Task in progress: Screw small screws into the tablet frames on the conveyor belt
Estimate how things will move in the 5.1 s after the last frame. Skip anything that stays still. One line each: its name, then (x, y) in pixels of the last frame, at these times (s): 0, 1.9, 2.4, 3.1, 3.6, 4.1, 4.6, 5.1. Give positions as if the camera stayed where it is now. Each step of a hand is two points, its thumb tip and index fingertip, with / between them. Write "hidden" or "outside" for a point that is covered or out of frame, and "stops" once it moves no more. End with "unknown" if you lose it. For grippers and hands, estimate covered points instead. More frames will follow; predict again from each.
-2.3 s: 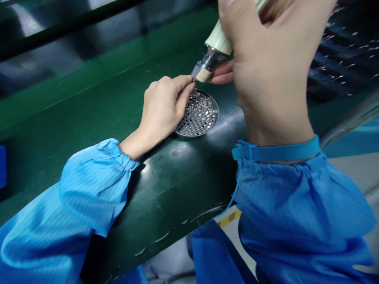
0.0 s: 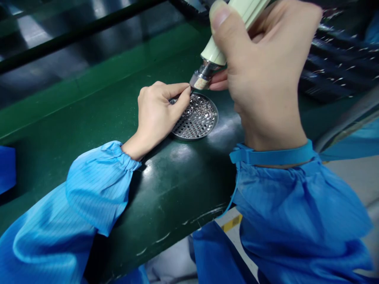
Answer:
cream electric screwdriver: (228, 32) hidden hidden outside (205, 9) (122, 45) stops
round perforated metal screw tray: (194, 116) (194, 116) (194, 116) (192, 116) (133, 143) (103, 169) (107, 181) (104, 179)
left hand: (193, 86)/(190, 94) (190, 89)/(191, 98) (188, 89)/(190, 95) (199, 135)/(193, 92) (144, 164)/(133, 120) (44, 146)/(72, 132) (61, 143)/(81, 135) (68, 144)/(87, 135)

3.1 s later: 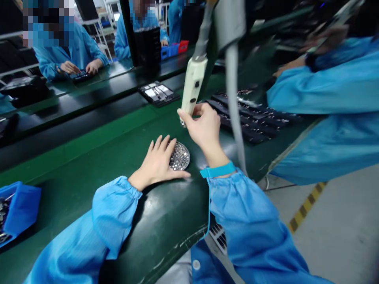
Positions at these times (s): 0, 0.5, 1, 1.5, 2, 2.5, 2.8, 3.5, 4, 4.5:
cream electric screwdriver: (192, 87) (172, 110) (134, 137) stops
round perforated metal screw tray: (177, 156) (136, 178) (112, 201) (113, 212) (112, 210) (112, 210) (112, 210) (118, 212) (123, 200) (122, 207)
left hand: (185, 170)/(176, 140) (144, 196)/(135, 160) (75, 183)/(91, 171) (85, 181)/(97, 173) (90, 181)/(102, 173) (97, 183)/(110, 174) (96, 183)/(109, 174) (80, 180)/(97, 172) (111, 188)/(119, 172) (124, 202)/(124, 177)
right hand: (177, 109)/(187, 113) (166, 122)/(175, 123) (117, 233)/(105, 188) (121, 221)/(109, 192) (134, 237)/(113, 201) (138, 241)/(117, 204) (126, 248)/(109, 214) (126, 229)/(107, 199) (138, 222)/(125, 173) (134, 223)/(119, 187)

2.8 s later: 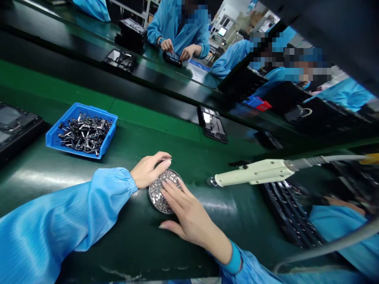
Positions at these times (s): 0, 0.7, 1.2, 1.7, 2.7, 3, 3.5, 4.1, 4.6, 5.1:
round perforated metal screw tray: (165, 191) (165, 195) (178, 191) (186, 201) (191, 195) (186, 192) (189, 192) (189, 192) (189, 192) (184, 191)
left hand: (170, 161)/(173, 159) (159, 147)/(161, 148) (180, 175)/(180, 164) (186, 197)/(185, 173) (189, 210)/(196, 177) (187, 223)/(190, 191) (185, 220)/(190, 191) (182, 227)/(186, 199) (191, 196)/(191, 198) (152, 171)/(156, 165)
right hand: (158, 228)/(157, 190) (156, 210)/(158, 176) (165, 212)/(181, 168) (171, 214)/(187, 181) (173, 220)/(191, 173) (180, 214)/(197, 174) (181, 213)/(197, 174) (182, 215)/(197, 175) (184, 211)/(199, 175) (168, 221)/(172, 171)

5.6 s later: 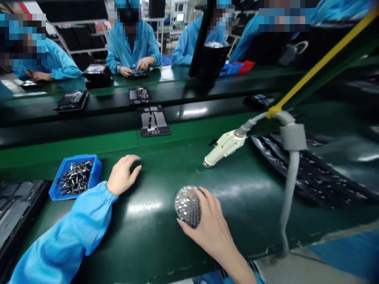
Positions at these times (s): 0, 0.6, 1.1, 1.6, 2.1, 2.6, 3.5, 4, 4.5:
cream electric screwdriver: (225, 148) (225, 148) (225, 148) (259, 130) (282, 164) (259, 157) (260, 144) (251, 144) (288, 158)
round perforated metal screw tray: (188, 207) (216, 174) (209, 186) (224, 186) (216, 187) (223, 181) (223, 181) (223, 181) (224, 189)
black tablet frame with silver panel: (154, 121) (147, 126) (141, 131) (148, 199) (148, 187) (148, 187) (160, 195) (164, 196) (166, 193)
right hand: (183, 214)/(193, 189) (200, 180)/(226, 169) (193, 190)/(218, 170) (213, 132)/(209, 133) (233, 152)/(230, 158) (227, 148)/(221, 153) (236, 144)/(236, 155) (229, 145)/(229, 154) (277, 147)/(250, 151)

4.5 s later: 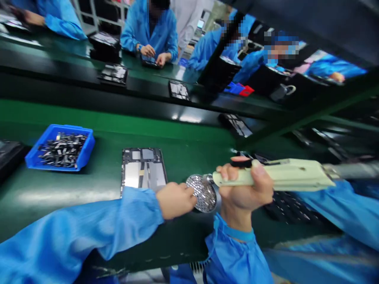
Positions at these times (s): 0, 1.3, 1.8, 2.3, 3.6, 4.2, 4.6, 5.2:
cream electric screwdriver: (272, 175) (157, 223) hidden hidden (232, 169) (134, 125) (112, 127) (111, 130)
round perforated metal screw tray: (201, 193) (190, 188) stops
left hand: (189, 202)/(185, 203) (72, 148)/(65, 149) (79, 154)/(85, 156) (140, 172)/(136, 179) (126, 149)/(123, 152) (121, 153)/(121, 156) (117, 154)/(121, 155) (116, 154)/(120, 156)
right hand: (261, 164)/(236, 163) (151, 226)/(138, 214) unknown

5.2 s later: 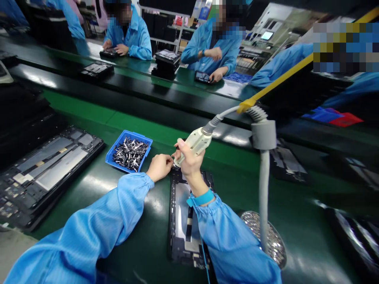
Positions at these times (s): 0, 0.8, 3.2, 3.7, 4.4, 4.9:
cream electric screwdriver: (194, 146) outside (368, 251) (348, 240) (356, 248) outside
black tablet frame with silver panel: (191, 219) (195, 166) (161, 112) stops
black tablet frame with silver panel: (49, 168) (49, 168) hidden (201, 208) (207, 210) (207, 210)
left hand: (170, 164)/(174, 167) (198, 194)/(202, 181) unknown
right hand: (177, 139)/(178, 149) (343, 259)/(294, 234) (335, 226)/(312, 226) (315, 218)/(299, 213) (323, 225)/(305, 220) outside/(332, 241)

